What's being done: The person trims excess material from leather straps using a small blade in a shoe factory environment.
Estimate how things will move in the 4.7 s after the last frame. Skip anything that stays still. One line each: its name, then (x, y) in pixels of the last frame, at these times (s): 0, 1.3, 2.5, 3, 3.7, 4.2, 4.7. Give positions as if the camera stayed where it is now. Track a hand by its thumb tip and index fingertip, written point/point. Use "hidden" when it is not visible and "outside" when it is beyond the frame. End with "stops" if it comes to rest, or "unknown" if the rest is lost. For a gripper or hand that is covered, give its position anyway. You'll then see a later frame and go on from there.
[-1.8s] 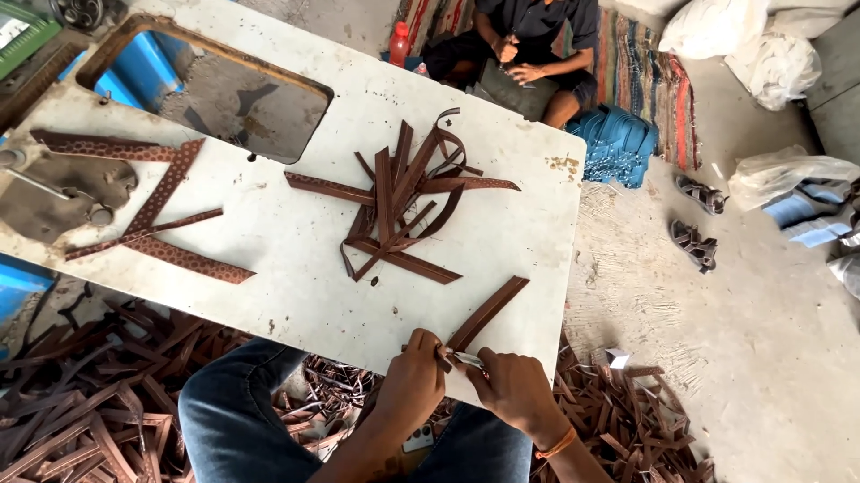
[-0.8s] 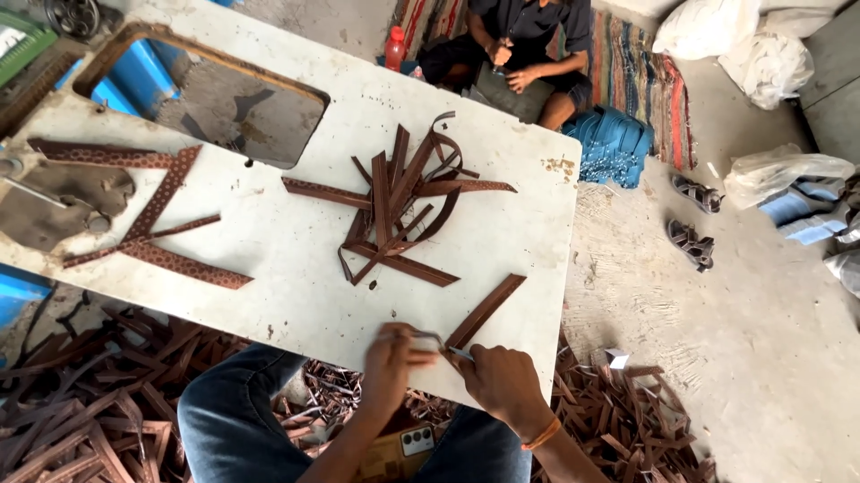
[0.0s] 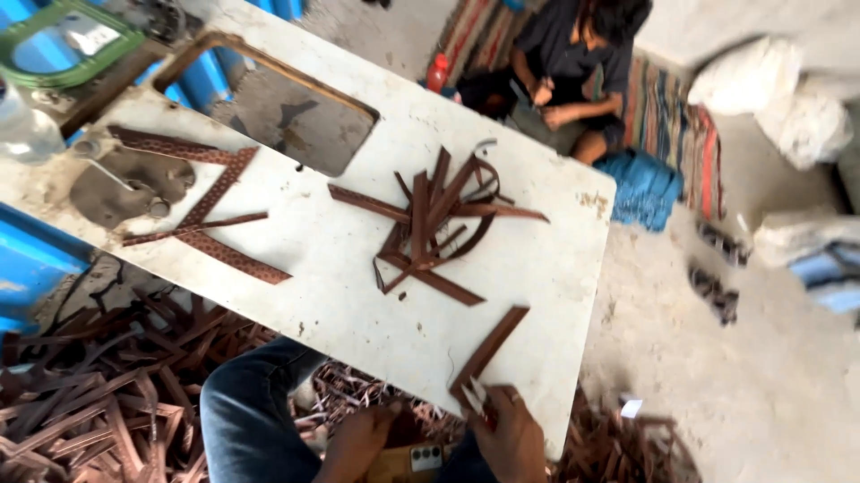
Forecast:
small metal trimming blade: (477, 398) hidden (547, 402) (546, 364) (506, 388) (513, 381) (495, 376)
brown V-shaped leather strap: (419, 241) (472, 282) (489, 340) stops
left hand: (390, 417)/(389, 419) (464, 298)/(458, 289) (481, 374)/(480, 362) (483, 373)/(479, 365) (488, 381)/(479, 367) (475, 360)/(472, 362) (474, 364)/(471, 365)
right hand: (470, 415)/(486, 389) (531, 368)/(518, 367) (531, 405)/(550, 406) (537, 366)/(541, 363) (490, 386)/(487, 382) (497, 376)/(512, 390) (492, 385)/(514, 402)

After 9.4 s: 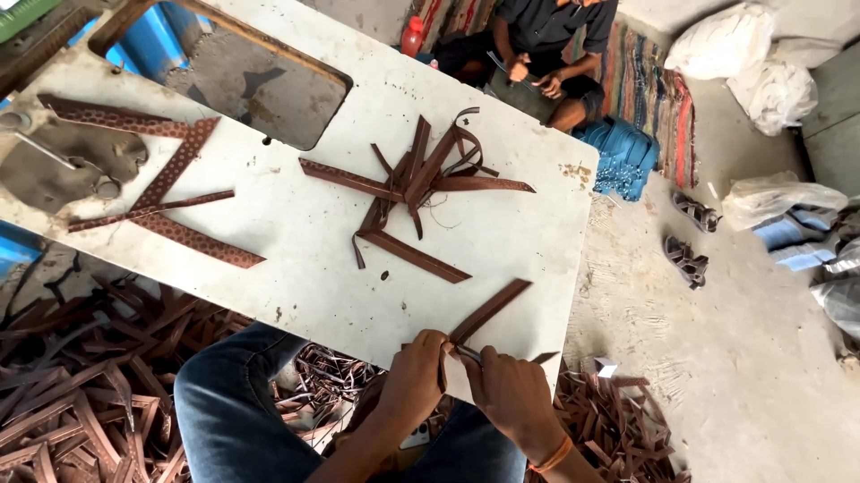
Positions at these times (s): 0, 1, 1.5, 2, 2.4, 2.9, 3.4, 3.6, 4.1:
left hand: (447, 349)/(442, 344) (433, 340)/(434, 348) (434, 339)/(433, 345) (437, 340)/(434, 343) (435, 342)/(433, 345) (431, 336)/(431, 342) stops

